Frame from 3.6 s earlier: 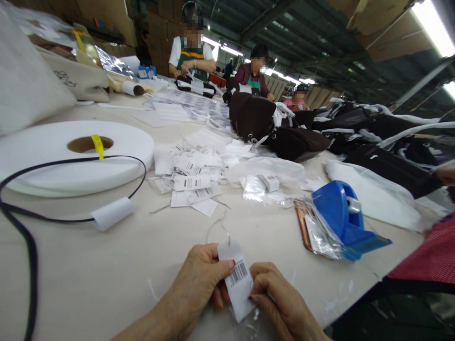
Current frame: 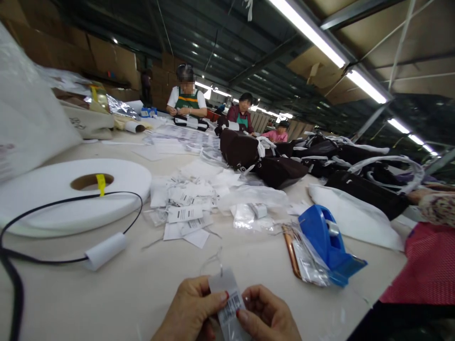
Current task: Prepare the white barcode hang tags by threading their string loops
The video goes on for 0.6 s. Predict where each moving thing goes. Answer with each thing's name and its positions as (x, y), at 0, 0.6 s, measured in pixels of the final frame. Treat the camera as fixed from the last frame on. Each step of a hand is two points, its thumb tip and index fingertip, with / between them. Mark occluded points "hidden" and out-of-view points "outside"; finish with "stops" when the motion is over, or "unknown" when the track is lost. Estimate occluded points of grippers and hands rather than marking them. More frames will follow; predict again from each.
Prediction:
left hand: (233, 291)/(232, 305) (231, 288)/(227, 295)

